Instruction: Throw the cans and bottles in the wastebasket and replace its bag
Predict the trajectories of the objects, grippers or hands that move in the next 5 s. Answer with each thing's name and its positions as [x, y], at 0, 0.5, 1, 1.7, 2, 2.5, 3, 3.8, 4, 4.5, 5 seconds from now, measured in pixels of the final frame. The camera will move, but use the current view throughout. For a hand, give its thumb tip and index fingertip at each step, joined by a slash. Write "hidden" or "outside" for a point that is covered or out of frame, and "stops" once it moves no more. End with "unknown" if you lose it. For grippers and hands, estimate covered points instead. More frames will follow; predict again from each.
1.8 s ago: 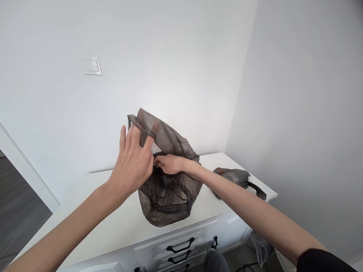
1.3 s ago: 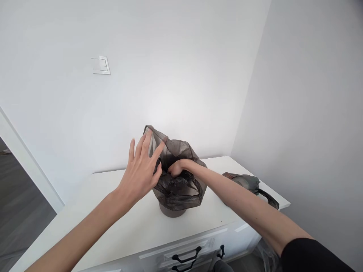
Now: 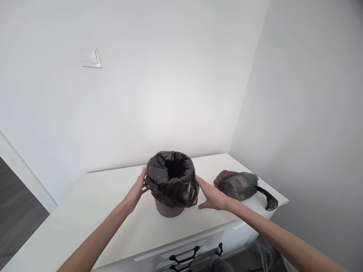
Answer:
dark plastic bin liner: [171, 178] [170, 179] [191, 161] [219, 150] stops
small mauve wastebasket: [170, 199] [171, 202] [190, 175] [216, 163] stops
left hand: [147, 168]/[155, 173] [146, 191]/[141, 189] [149, 214]/[142, 205] [150, 217]/[145, 204] [119, 225]/[113, 211] [112, 228]/[100, 215] [118, 230]/[103, 217] [128, 225]/[115, 215] [128, 226]/[115, 215] [141, 211]/[130, 202] [145, 208]/[135, 199]
right hand: [198, 208]/[192, 172] [185, 191]/[179, 180] [196, 162]/[194, 160] [194, 198]/[191, 181] [191, 213]/[192, 197] [192, 211]/[195, 193] [193, 210]/[196, 193] [195, 208]/[195, 195] [195, 208]/[195, 195] [195, 207]/[194, 197] [241, 185]/[240, 174]

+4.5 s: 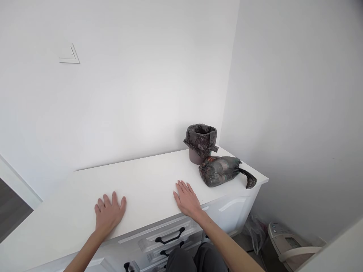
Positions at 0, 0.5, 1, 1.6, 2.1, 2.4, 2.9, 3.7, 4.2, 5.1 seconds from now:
knotted translucent dark trash bag: [219, 171] [219, 171] [209, 173] [152, 183] [150, 187] [150, 188] [150, 188] [150, 195] [154, 196] [145, 200]
left hand: [123, 200]/[114, 194] [127, 198]/[118, 191] [126, 199]/[118, 192] [127, 199]/[119, 193] [128, 201]/[122, 194] [139, 208]/[140, 202] [155, 213]/[158, 209] [139, 218]/[151, 214] [133, 207]/[138, 203] [118, 217]/[122, 215]
right hand: [175, 192]/[176, 184] [214, 166]/[215, 156] [228, 171]/[225, 169] [173, 199]/[170, 192] [174, 200]/[170, 199] [167, 204]/[160, 199] [165, 212]/[162, 208] [165, 217]/[162, 214] [165, 217]/[164, 213] [155, 209]/[157, 208]

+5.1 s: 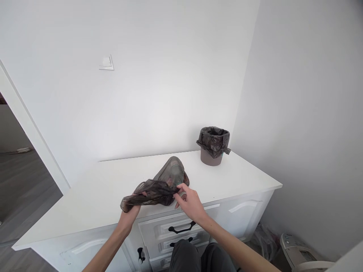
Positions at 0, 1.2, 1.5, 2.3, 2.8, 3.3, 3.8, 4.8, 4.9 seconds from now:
knotted translucent dark trash bag: [164, 186] [165, 190] [166, 187] [168, 187] [168, 188] [162, 195] [164, 194] [170, 184] [171, 182]
left hand: [143, 196]/[145, 196] [144, 188]/[143, 191] [139, 179]/[138, 183] [140, 174]/[139, 178] [139, 176]/[138, 180] [132, 187]/[129, 182] [151, 212]/[157, 208] [170, 196]/[172, 193] [168, 202]/[170, 189]
right hand: [174, 193]/[175, 193] [170, 223]/[169, 217] [147, 217]/[142, 202] [156, 214]/[147, 191] [148, 211]/[141, 196] [158, 236]/[148, 222] [171, 221]/[162, 202] [180, 191]/[180, 189] [181, 190]/[180, 188]

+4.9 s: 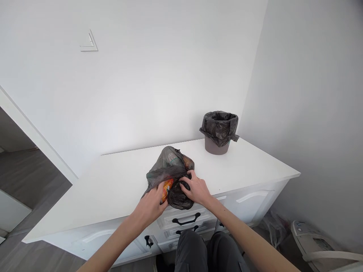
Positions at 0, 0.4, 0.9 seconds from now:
orange soda can: [166, 189] [119, 176] [112, 174]
left hand: [166, 198]/[169, 184] [123, 176]/[112, 173] [118, 168]/[104, 167]

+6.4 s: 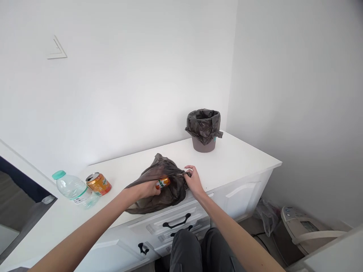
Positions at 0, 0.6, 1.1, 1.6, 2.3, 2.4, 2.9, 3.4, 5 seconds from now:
knotted translucent dark trash bag: [160, 184] [158, 193] [158, 195] [158, 195] [157, 195] [157, 195] [159, 191] [155, 188] [154, 203]
orange soda can: [162, 183] [101, 186] [93, 205] [93, 196] stops
left hand: [157, 189]/[164, 180] [112, 189]/[108, 179] [105, 203]/[92, 200] [99, 219]/[93, 213] [106, 206]/[107, 205] [106, 203]/[105, 206] [153, 197]/[157, 192] [143, 193]/[141, 194] [44, 198]/[36, 200]
right hand: [184, 174]/[186, 169] [181, 176]/[184, 172] [180, 178]/[183, 173] [179, 178]/[182, 174] [179, 178]/[181, 174] [179, 177]/[181, 174] [181, 177]/[181, 173] [182, 179]/[180, 173] [177, 182]/[179, 177]

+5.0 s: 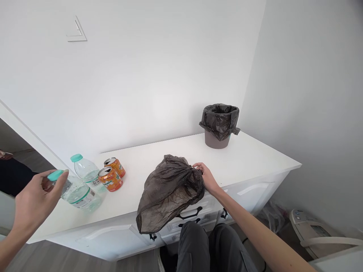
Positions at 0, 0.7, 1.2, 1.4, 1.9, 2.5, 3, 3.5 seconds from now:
knotted translucent dark trash bag: [169, 191] [169, 192] [169, 192] [169, 192] [179, 221] [167, 214] [166, 177] [175, 175]
clear plastic bottle with teal cap: [77, 193] [87, 186] [81, 184] stops
left hand: [67, 176]/[59, 177] [78, 169]/[69, 168] [74, 184]/[52, 182] [118, 204]/[115, 198] [141, 199]/[141, 201] [120, 202]/[122, 205] [107, 182]/[109, 185] [163, 181]/[169, 182]
right hand: [193, 173]/[193, 168] [192, 173]/[193, 169] [192, 173]/[193, 168] [193, 172]/[194, 167] [216, 234]/[201, 203] [197, 178]/[196, 177] [202, 145]/[197, 139] [203, 152]/[199, 147]

